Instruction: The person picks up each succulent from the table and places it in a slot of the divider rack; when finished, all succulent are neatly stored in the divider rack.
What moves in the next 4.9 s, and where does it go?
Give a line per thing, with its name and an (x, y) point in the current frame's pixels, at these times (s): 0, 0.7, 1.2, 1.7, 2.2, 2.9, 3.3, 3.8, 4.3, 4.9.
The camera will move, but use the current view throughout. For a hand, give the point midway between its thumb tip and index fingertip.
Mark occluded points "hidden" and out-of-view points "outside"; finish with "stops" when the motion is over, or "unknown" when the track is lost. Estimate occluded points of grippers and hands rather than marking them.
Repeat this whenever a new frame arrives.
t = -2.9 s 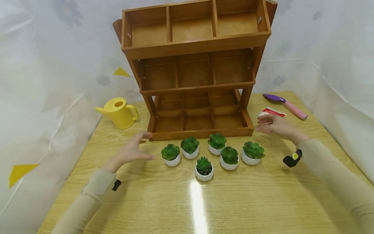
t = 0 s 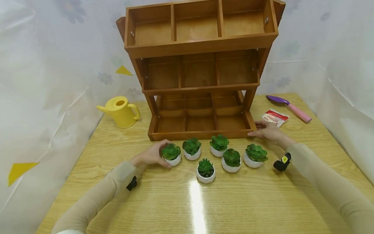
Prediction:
green succulent in white pot: (172, 154) (168, 140) (167, 125) (168, 119) (171, 121) (172, 123) stops
left hand: (174, 157) (171, 143) (170, 127) (171, 121) (173, 123) (173, 127) stops

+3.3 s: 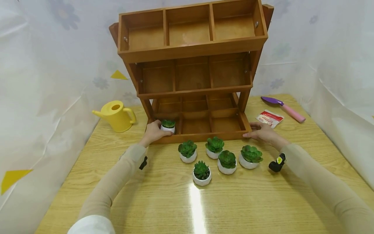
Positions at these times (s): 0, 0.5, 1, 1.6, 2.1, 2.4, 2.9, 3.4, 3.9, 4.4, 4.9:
left hand: (169, 130) (168, 130) (168, 131) (167, 129) (162, 127) (168, 133) (183, 146) (187, 151) (189, 151) (190, 152) (191, 154)

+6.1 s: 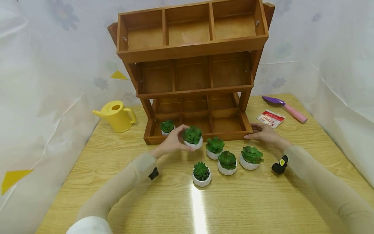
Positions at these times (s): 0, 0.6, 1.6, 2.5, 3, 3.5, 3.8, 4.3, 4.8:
green succulent in white pot: (193, 138) (196, 125) (200, 124) (199, 124) (199, 125) (199, 125) stops
left hand: (195, 140) (198, 128) (201, 125) (200, 126) (199, 126) (200, 128) (198, 126) (198, 129) (195, 128)

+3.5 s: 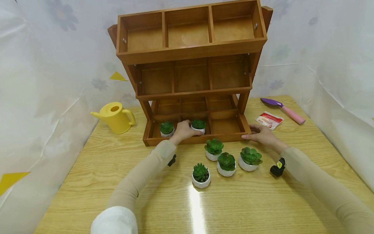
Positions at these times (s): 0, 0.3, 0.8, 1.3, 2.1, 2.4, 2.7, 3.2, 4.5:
left hand: (199, 129) (197, 127) (197, 130) (194, 130) (196, 157) (197, 170) (200, 177) (203, 178) (201, 173)

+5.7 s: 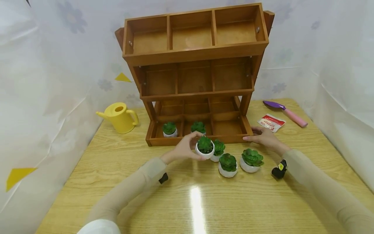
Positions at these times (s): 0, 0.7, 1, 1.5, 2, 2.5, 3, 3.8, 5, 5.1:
spiky succulent in white pot: (205, 148) (217, 130) (222, 127) (225, 125) (227, 123) (231, 124) stops
left hand: (207, 148) (219, 130) (224, 127) (227, 126) (229, 124) (233, 123) (234, 126) stops

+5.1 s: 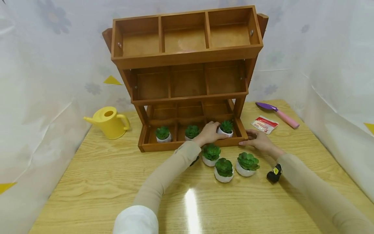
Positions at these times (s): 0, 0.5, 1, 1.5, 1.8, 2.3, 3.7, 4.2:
left hand: (227, 130) (227, 129) (225, 129) (226, 127) (222, 134) (212, 147) (213, 155) (214, 158)

